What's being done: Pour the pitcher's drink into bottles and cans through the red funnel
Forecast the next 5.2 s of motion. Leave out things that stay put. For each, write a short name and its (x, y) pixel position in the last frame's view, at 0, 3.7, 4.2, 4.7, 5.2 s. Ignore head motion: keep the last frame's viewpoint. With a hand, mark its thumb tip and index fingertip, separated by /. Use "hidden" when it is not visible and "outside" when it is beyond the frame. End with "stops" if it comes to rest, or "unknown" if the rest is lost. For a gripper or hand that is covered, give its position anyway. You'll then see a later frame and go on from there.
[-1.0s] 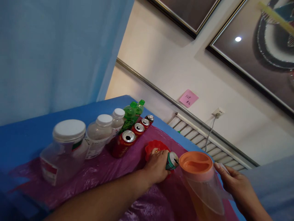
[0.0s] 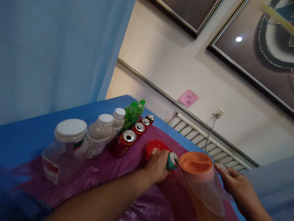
clear pitcher with orange lid: (202, 187) (210, 179) stops
left hand: (172, 173)/(171, 159) (167, 165)/(172, 149) stops

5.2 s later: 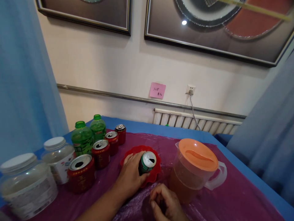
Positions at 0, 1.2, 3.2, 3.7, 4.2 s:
green soda can: (147, 164) (159, 179) (209, 144) (212, 147) (212, 147)
left hand: (145, 174)/(147, 154) (154, 192)/(156, 160) unknown
right hand: (151, 204)/(151, 204) (170, 209)/(176, 198) (211, 137)/(213, 135) (222, 150)/(224, 149) outside

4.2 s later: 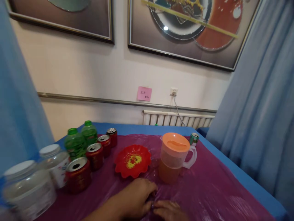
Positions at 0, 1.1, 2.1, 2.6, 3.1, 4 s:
red drink can: (79, 175) (79, 175) (107, 175) (147, 171) (141, 169) (140, 167)
left hand: (149, 205)/(155, 201) (87, 177)/(86, 163) (111, 178)/(105, 161) (149, 180)/(144, 148) (135, 182)/(140, 158) (137, 175)/(139, 159)
right hand: outside/(152, 216) (129, 219)/outside (138, 202)/(137, 181) (137, 190)/(154, 161) (140, 187)/(142, 162) (136, 192)/(147, 163)

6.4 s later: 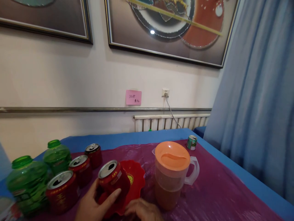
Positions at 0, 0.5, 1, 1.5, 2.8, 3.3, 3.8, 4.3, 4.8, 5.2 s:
clear pitcher with orange lid: (170, 174) (170, 174) (170, 174) (170, 174) (170, 174) (170, 174) (170, 174) (174, 177) (167, 183) (167, 189)
red drink can: (113, 180) (115, 180) (111, 179) (111, 179) (112, 185) (117, 185) (120, 185) (122, 187) (124, 193) (126, 198)
left hand: (119, 188)/(112, 176) (120, 189)/(112, 176) (117, 186)/(110, 177) (117, 186)/(109, 175) (117, 193)/(108, 174) (120, 196)/(113, 175) (121, 197)/(117, 175) (122, 202)/(120, 176) (123, 212)/(122, 180) outside/(127, 186)

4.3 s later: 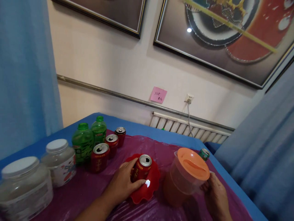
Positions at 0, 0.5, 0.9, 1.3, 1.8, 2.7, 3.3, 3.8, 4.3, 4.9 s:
clear pitcher with orange lid: (186, 177) (181, 181) (182, 185) (183, 185) (182, 185) (182, 185) (182, 184) stops
red drink can: (142, 168) (143, 173) (145, 178) (146, 179) stops
left hand: (142, 180)/(141, 159) (141, 187)/(143, 163) (142, 195)/(147, 169) (142, 197)/(146, 171) (142, 199)/(146, 172) (143, 199)/(147, 174) stops
right hand: (209, 172)/(205, 179) (197, 163)/(196, 169) (194, 163)/(204, 177) (193, 164)/(204, 176) (190, 165)/(201, 178) (189, 166)/(197, 177) (188, 165)/(194, 173) (187, 165)/(193, 173) (186, 164)/(196, 175) (187, 164)/(194, 171)

